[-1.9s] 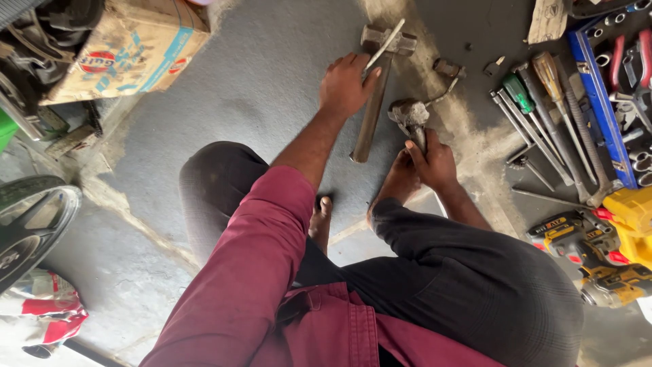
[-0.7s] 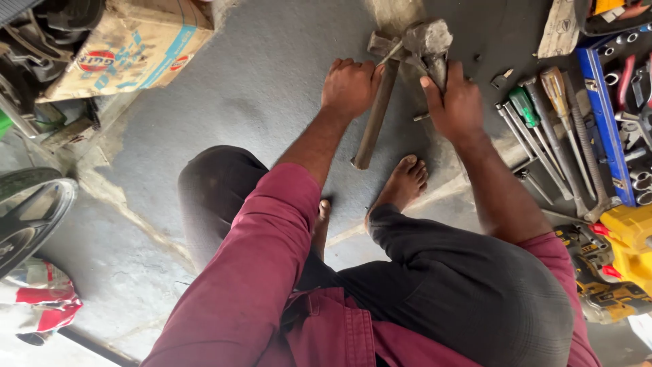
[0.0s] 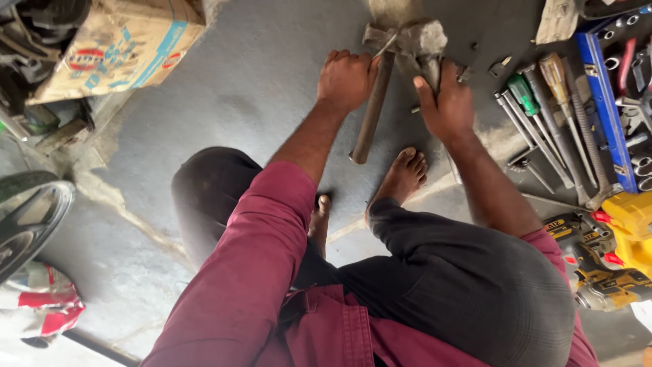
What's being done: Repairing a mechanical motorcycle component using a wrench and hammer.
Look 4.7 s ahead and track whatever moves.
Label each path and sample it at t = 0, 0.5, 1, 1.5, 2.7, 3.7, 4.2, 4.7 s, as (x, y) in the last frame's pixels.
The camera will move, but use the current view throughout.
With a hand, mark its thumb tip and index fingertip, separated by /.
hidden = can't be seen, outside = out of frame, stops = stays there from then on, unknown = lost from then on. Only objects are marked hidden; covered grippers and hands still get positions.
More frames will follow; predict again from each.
metal-handled sledgehammer: (430, 65) (416, 128) (414, 130) (413, 133) (423, 123) (439, 72) (449, 69) (431, 75)
left hand: (378, 59)/(365, 72) (383, 64)/(366, 72) (374, 58)/(355, 41) (356, 69)/(350, 50) (369, 56)/(357, 42) (379, 53)/(359, 61) (375, 56)/(357, 62) (376, 58)/(360, 64)
right hand: (417, 79)/(439, 61) (406, 140)/(419, 128) (405, 140)/(418, 129) (405, 141)/(419, 129) (413, 131)/(418, 132) (430, 94)/(451, 67) (433, 89)/(457, 74) (425, 97)/(451, 62)

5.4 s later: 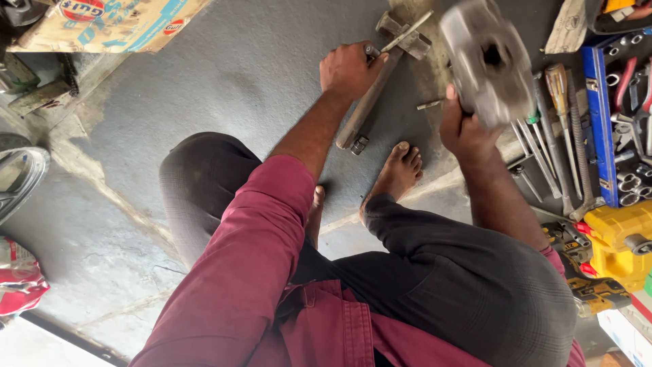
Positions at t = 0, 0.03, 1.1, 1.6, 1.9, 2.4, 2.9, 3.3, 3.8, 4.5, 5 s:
metal-handled sledgehammer: (483, 77) (485, 81) (399, 145) (401, 141) (402, 141) (400, 140) (401, 140) (401, 138) (400, 138) (398, 138) (394, 139)
left hand: (386, 56)/(373, 56) (386, 56)/(372, 57) (379, 53)/(367, 72) (380, 56)/(363, 61) (377, 56)/(361, 55) (377, 57)/(374, 45) (372, 49)/(375, 33) (380, 63)/(374, 42) (376, 55)/(384, 37) (391, 59)/(366, 64) (389, 61)/(366, 62)
right hand: (455, 89)/(476, 80) (451, 90)/(467, 80) (391, 160)/(396, 148) (393, 156)/(395, 150) (392, 154)/(394, 148) (392, 152)/(394, 147) (391, 152)/(394, 145) (391, 151)/(393, 145) (391, 151)/(392, 146) (387, 151)/(402, 144) (385, 151)/(406, 153)

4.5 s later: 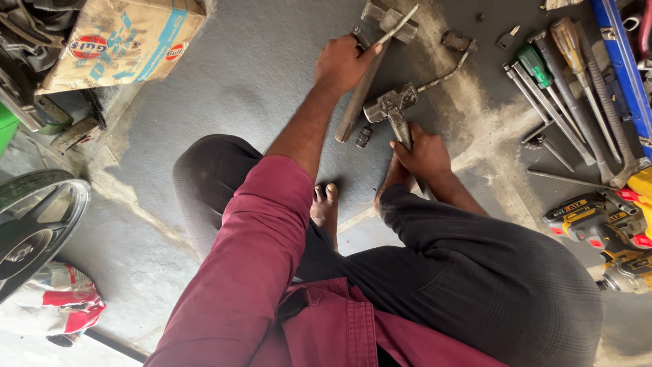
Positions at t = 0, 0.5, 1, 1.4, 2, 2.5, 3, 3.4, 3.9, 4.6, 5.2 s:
metal-handled sledgehammer: (400, 127) (398, 129) (400, 129) (400, 129) (400, 129) (395, 133) (399, 133) (399, 133) (402, 131) (416, 120) (436, 59)
bent metal lever with shaft: (389, 35) (387, 38) (401, 79) (407, 71) (395, 43) (380, 32) (383, 43) (379, 41) (381, 39) stops
left hand: (381, 48)/(358, 58) (379, 51)/(357, 55) (391, 77)/(383, 77) (391, 69)/(385, 67) (377, 54)/(376, 42) (366, 45)/(356, 32) (371, 55)/(354, 61) (361, 50)/(335, 26) (370, 52)/(360, 50) (374, 48)/(359, 52) (378, 48)/(361, 56)
right hand: (392, 143)/(409, 132) (391, 142)/(413, 141) (431, 70)/(439, 63) (438, 79)/(446, 73) (445, 65)/(444, 53) (388, 154)/(412, 137) (394, 150)/(414, 136) (394, 149)/(414, 136) (399, 148)/(416, 135) (409, 128)/(416, 120) (422, 63)/(431, 67)

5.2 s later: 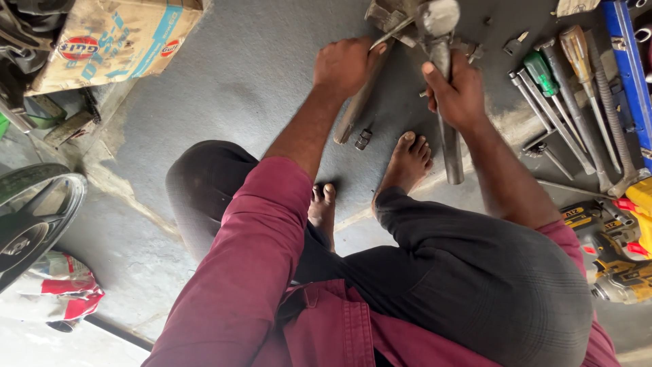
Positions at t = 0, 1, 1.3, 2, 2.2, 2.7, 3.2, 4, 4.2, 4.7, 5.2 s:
metal-handled sledgehammer: (441, 59) (443, 57) (439, 93) (411, 123) (413, 121) (441, 74) (432, 49) (424, 71) (427, 90) (435, 108) (432, 106)
bent metal lever with shaft: (389, 35) (387, 34) (377, 19) (385, 29) (385, 29) (379, 34) (376, 34) (380, 34) (376, 40) (379, 72) (382, 70)
sledgehammer with brown handle: (374, 67) (374, 67) (374, 67) (374, 67) (374, 67) (374, 67) (374, 67) (374, 67) (365, 64) (364, 77) (363, 87)
left hand: (382, 47)/(365, 55) (384, 44)/(366, 51) (375, 32)/(360, 27) (375, 34)/(371, 49) (374, 34)/(365, 59) (371, 38)/(359, 63) (366, 39)/(361, 61) (367, 43)/(356, 56) (379, 71)/(350, 45) (350, 86)/(357, 68) (367, 102)/(362, 75)
right hand: (427, 63)/(435, 67) (430, 64)/(433, 69) (429, 98)/(430, 103) (397, 137)/(402, 135) (401, 134)/(405, 134) (429, 81)/(440, 70) (429, 64)/(454, 37) (416, 85)/(431, 66) (416, 101)/(431, 89) (423, 118)/(436, 105) (421, 117)/(434, 102)

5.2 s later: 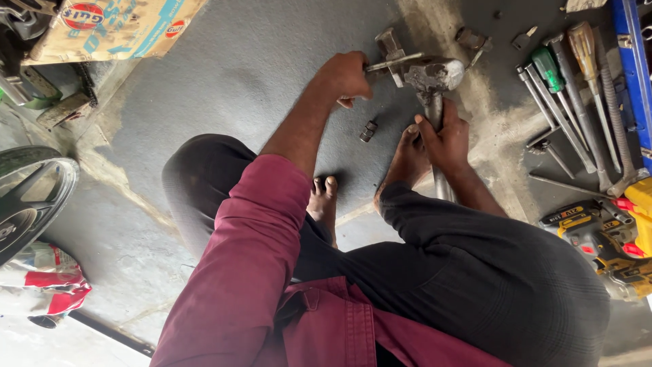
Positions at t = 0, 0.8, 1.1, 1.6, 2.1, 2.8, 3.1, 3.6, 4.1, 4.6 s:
metal-handled sledgehammer: (433, 105) (430, 95) (430, 96) (434, 108) (431, 106) (427, 106) (426, 101) (419, 105) (433, 105) (432, 100)
left hand: (367, 96)/(364, 68) (374, 78)/(372, 68) (378, 71)/(380, 53) (386, 61)/(374, 39) (386, 79)/(373, 69) (386, 81)/(371, 69) (385, 83)/(370, 68) (383, 76)/(371, 65) (372, 72)/(378, 53) (381, 83)/(380, 65)
right hand: (420, 116)/(434, 102) (418, 106)/(438, 85) (418, 106)/(437, 86) (420, 114)/(437, 101) (420, 113)/(440, 93) (417, 114)/(436, 95) (417, 110)/(439, 85) (414, 112)/(433, 91) (421, 116)/(441, 94) (423, 109)/(441, 91)

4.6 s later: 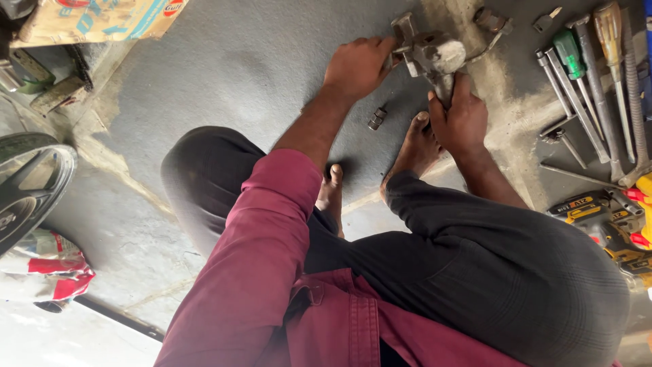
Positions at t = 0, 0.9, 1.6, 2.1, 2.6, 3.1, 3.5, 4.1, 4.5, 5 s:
metal-handled sledgehammer: (443, 84) (443, 82) (452, 73) (453, 82) (456, 72) (447, 78) (445, 79) (432, 81) (409, 91) (400, 90)
bent metal lever with shaft: (398, 51) (394, 50) (395, 51) (394, 54) (392, 52) (386, 55) (385, 55) (381, 57) (410, 48) (401, 49)
left hand: (388, 67)/(387, 48) (378, 68)/(376, 53) (370, 71)/(368, 65) (365, 69)/(364, 65) (359, 69)/(359, 66) (356, 69)/(357, 63) (357, 67)/(362, 56) (366, 72)/(366, 54) (368, 78)/(367, 55) (365, 80)/(360, 61)
right hand: (433, 94)/(453, 74) (433, 93)/(453, 71) (443, 87)/(464, 66) (440, 95)/(460, 76) (444, 85)/(468, 63) (436, 92)/(458, 68) (434, 92)/(455, 71) (428, 95)/(447, 67) (412, 96)/(422, 68) (403, 103)/(418, 72)

